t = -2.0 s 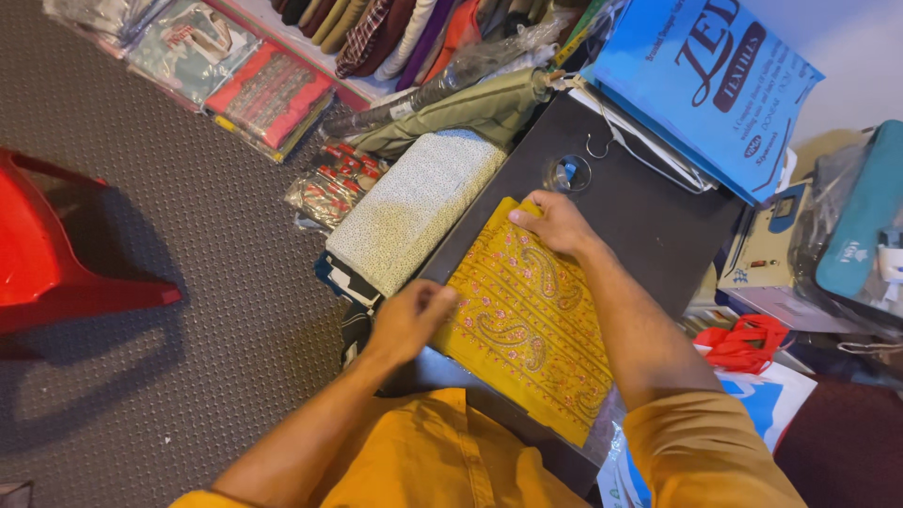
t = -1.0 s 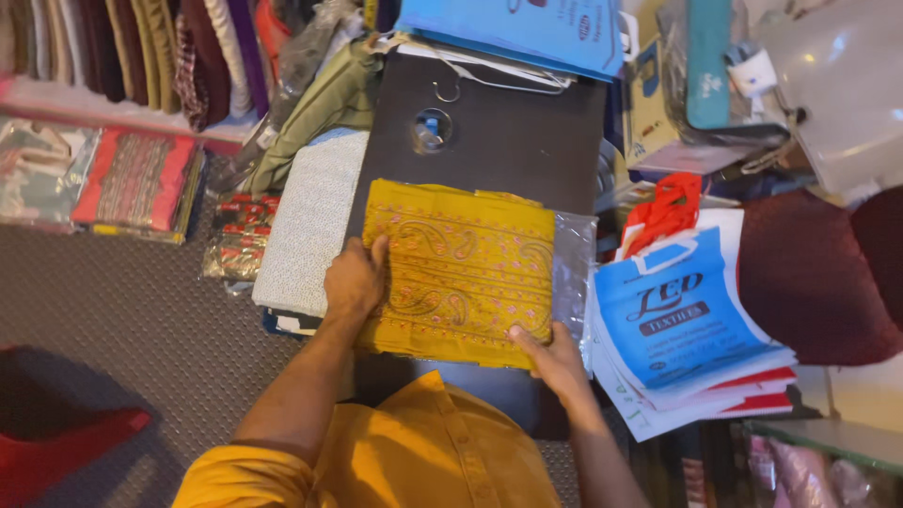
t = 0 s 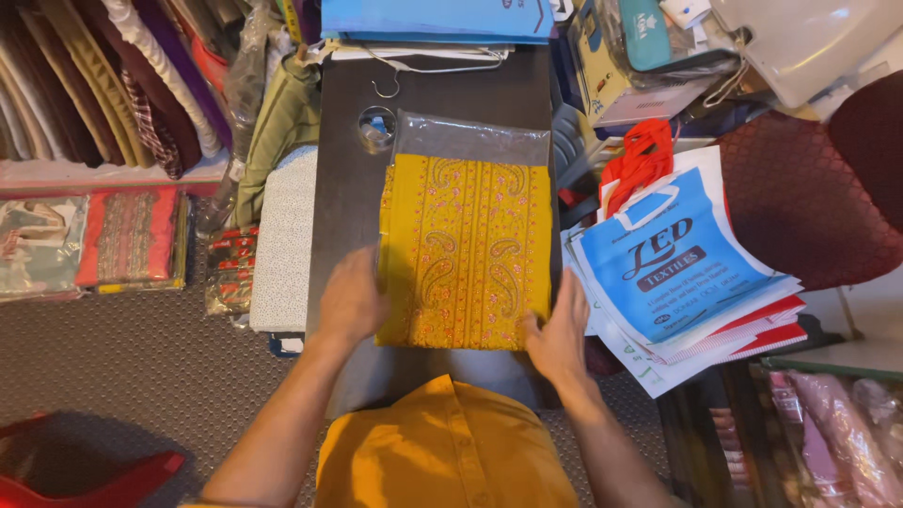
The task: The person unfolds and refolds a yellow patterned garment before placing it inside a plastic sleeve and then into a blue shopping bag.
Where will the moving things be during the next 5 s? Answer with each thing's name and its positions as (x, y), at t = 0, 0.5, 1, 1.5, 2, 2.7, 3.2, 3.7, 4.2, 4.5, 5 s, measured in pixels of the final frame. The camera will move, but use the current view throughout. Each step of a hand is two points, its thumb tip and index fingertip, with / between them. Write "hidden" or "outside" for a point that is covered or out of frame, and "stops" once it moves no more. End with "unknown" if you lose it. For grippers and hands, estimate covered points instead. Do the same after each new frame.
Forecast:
yellow patterned garment: (464, 254) (468, 256) (466, 254) (468, 256) (472, 259) (476, 262) (502, 256) (562, 308) (539, 386) (517, 386) (538, 312)
clear plastic sleeve: (471, 144) (473, 146) (473, 146) (473, 146) (473, 146) (473, 146) (473, 146) (468, 223) (475, 224) (485, 226) (498, 218)
left hand: (391, 300)/(382, 257) (441, 262)/(392, 225) (430, 305)/(397, 270) (445, 301)/(387, 290) (449, 323)/(398, 295) (455, 325)/(429, 283) (520, 352)/(519, 322) (411, 312)/(414, 283) (399, 294)/(413, 274) (424, 276)/(417, 275) (452, 300)/(461, 293)
right hand: (525, 310)/(558, 262) (473, 263)/(508, 226) (506, 315)/(548, 285) (505, 305)/(548, 282) (520, 294)/(537, 295) (499, 325)/(525, 252) (495, 281)/(519, 270) (568, 346)/(571, 330) (582, 426)/(567, 411) (555, 409)/(556, 397) (537, 352)/(547, 336)

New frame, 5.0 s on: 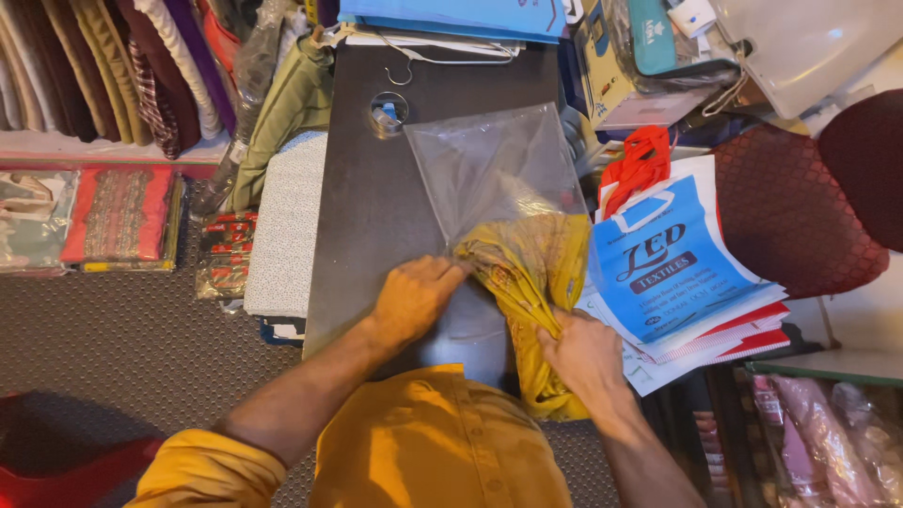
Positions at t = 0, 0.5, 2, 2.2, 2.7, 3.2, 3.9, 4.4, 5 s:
yellow patterned garment: (536, 299) (506, 273) (386, 231) (368, 203) (401, 230) (392, 238) (430, 235) (439, 212) (435, 210)
clear plastic sleeve: (501, 205) (458, 199) (388, 224) (397, 224) (416, 228) (402, 236) (438, 240) (444, 223) (438, 218)
left hand: (455, 281)/(464, 275) (461, 325)/(463, 321) (444, 337)/(450, 333) (431, 338)/(440, 334) (389, 348)/(390, 341) (378, 357)/(379, 349) (375, 345)/(371, 340) (382, 335)/(375, 334) (366, 334)/(365, 324)
right hand: (534, 337)/(544, 323) (511, 307)/(514, 286) (421, 254)/(399, 227) (393, 225)/(377, 184) (458, 226)/(470, 204) (340, 281)/(337, 241) (382, 328)/(391, 263) (444, 314)/(458, 242) (382, 353)/(376, 322)

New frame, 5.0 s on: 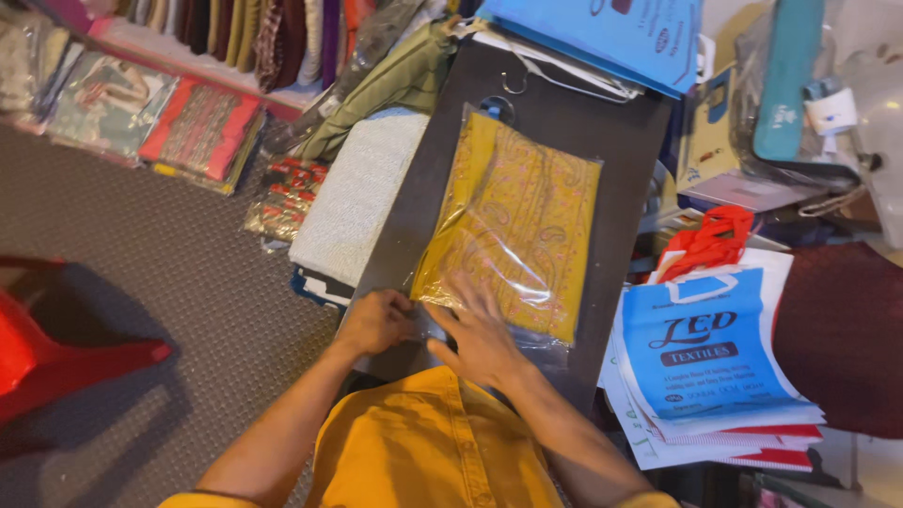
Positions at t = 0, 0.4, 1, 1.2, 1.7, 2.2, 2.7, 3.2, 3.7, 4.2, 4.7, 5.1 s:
yellow patterned garment: (514, 226) (527, 216) (513, 215) (509, 225) (512, 224) (512, 226) (514, 227) (512, 226) (514, 225) (512, 223) (526, 202) (519, 235)
clear plastic sleeve: (511, 233) (524, 227) (512, 221) (507, 231) (511, 229) (511, 230) (514, 227) (512, 226) (514, 225) (512, 223) (526, 202) (519, 235)
left hand: (408, 321)/(408, 310) (497, 246)/(519, 208) (524, 217)/(534, 170) (504, 194)/(486, 144) (449, 313)/(441, 246) (458, 336)/(454, 325) (466, 316)/(457, 298) (459, 285)/(450, 280) (492, 356)/(515, 310) (466, 302)/(437, 251) (549, 263)/(524, 262) (642, 213)/(641, 212)
right hand: (425, 347)/(425, 313) (531, 244)/(536, 212) (504, 199)/(521, 166) (532, 217)/(565, 180) (528, 326)/(556, 277) (524, 346)/(523, 333) (536, 325)/(536, 328) (549, 318)/(547, 319) (544, 312)/(553, 311) (504, 344)/(542, 299) (547, 306)/(567, 291) (588, 299)/(571, 307)

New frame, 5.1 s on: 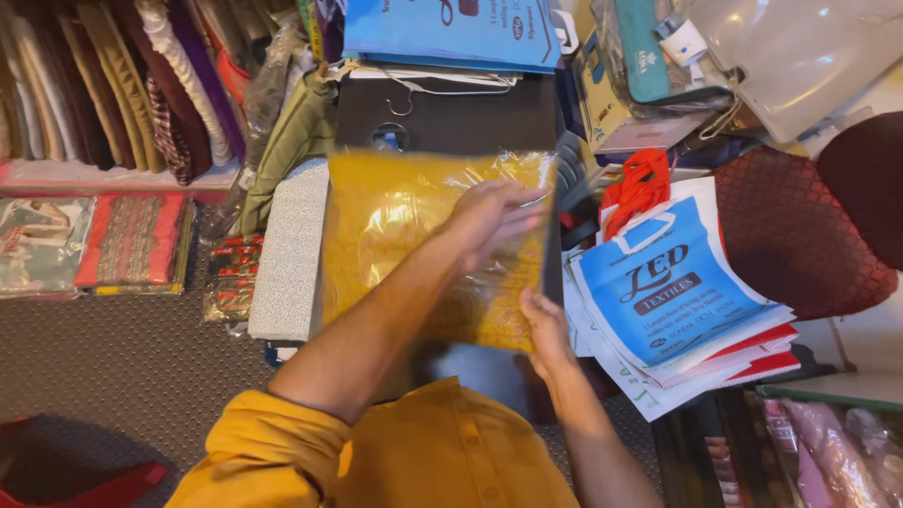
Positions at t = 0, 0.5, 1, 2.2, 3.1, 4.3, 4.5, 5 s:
yellow patterned garment: (435, 248) (440, 277) (440, 279) (450, 284) (449, 286) (437, 277) stops
clear plastic sleeve: (435, 248) (440, 277) (440, 279) (450, 284) (449, 285) (439, 278) stops
left hand: (524, 195)/(530, 193) (482, 295)/(480, 254) (481, 278)/(478, 235) (398, 242)/(362, 223) (452, 277)/(442, 234) (632, 296)/(637, 288) (637, 302)/(635, 296) (639, 300)/(632, 298)
right hand: (522, 285)/(513, 297) (519, 372)/(512, 385) (508, 259)/(543, 234) (539, 341)/(534, 347) (496, 280)/(528, 242) (668, 368)/(667, 368) (660, 362)/(664, 364) (677, 365)/(678, 370)

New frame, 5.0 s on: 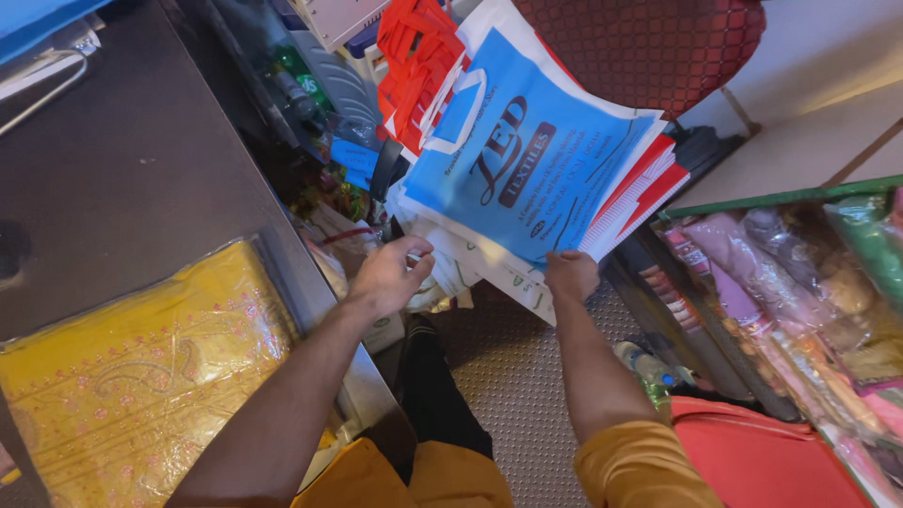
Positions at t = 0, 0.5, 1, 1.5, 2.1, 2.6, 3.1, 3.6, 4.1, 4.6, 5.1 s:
yellow patterned garment: (148, 388) (148, 388) (148, 388) (148, 388) (148, 388) (148, 388) (148, 388) (148, 388) (148, 388) (148, 388) (183, 408)
clear plastic sleeve: (152, 388) (152, 388) (152, 388) (152, 388) (152, 388) (152, 388) (152, 388) (152, 388) (152, 388) (152, 388) (183, 407)
blue shopping bag with white handles: (525, 159) (586, 156) (294, 169) (118, 293) (107, 311) (134, 322) (113, 328) (127, 337) outside outside outside
left hand: (433, 259)/(432, 251) (501, 276)/(486, 210) (154, 231)/(166, 230) outside (224, 467)/(233, 426) (176, 423)/(164, 407) (181, 443)/(190, 431) outside/(15, 487) outside outside outside
right hand: (551, 260)/(557, 260) (546, 223)/(551, 215) (416, 288)/(446, 277) (313, 311)/(344, 279) (266, 411)/(274, 393) (239, 437)/(209, 426) (162, 462)/(175, 452) outside/(115, 445) outside/(32, 452) outside (213, 418)/(256, 377)

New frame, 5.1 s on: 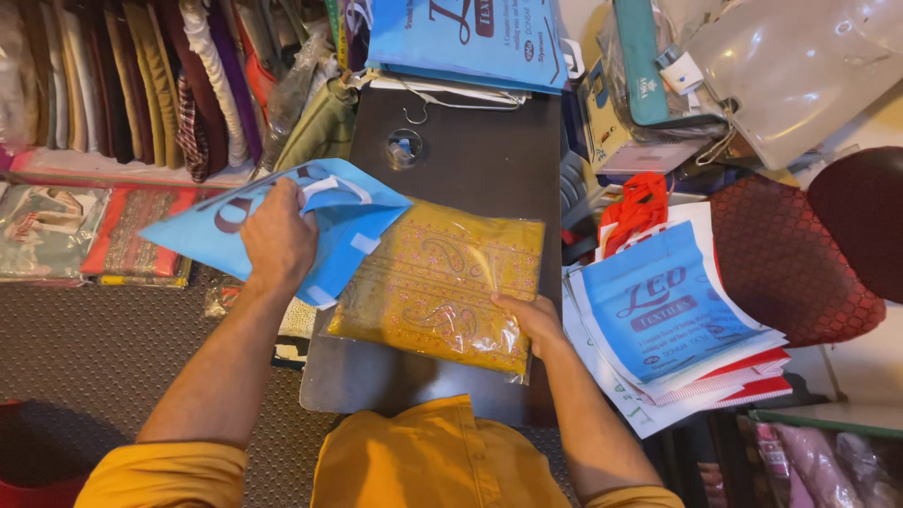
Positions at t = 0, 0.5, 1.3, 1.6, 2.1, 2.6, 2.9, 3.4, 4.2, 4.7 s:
yellow patterned garment: (440, 285) (488, 297) (532, 289) (539, 270) (479, 319) (474, 319) (460, 311) (460, 311) (492, 381) (539, 127)
clear plastic sleeve: (440, 285) (488, 297) (531, 289) (539, 270) (479, 319) (474, 319) (461, 315) (461, 315) (492, 384) (538, 127)
blue shopping bag with white handles: (289, 226) (351, 195) (399, 197) (403, 194) (374, 211) (400, 191) (398, 180) (383, 187) (473, 251) (515, 154)
left hand: (304, 214)/(295, 206) (329, 208)/(317, 205) (435, 240)/(425, 229) (412, 247)/(416, 234) (418, 284)/(418, 267) (441, 288)/(446, 273) (391, 295)/(380, 259) (364, 308)/(338, 294) (395, 366)/(399, 364) (420, 78)/(427, 102)
right hand: (488, 295)/(502, 296) (542, 293)/(535, 287) (603, 290)/(588, 275) (578, 268)/(566, 259) (495, 342)/(500, 331) (473, 346)/(454, 345) (518, 382)/(519, 397) (495, 230)/(497, 209) (571, 361)/(574, 370) (675, 149)/(681, 157)

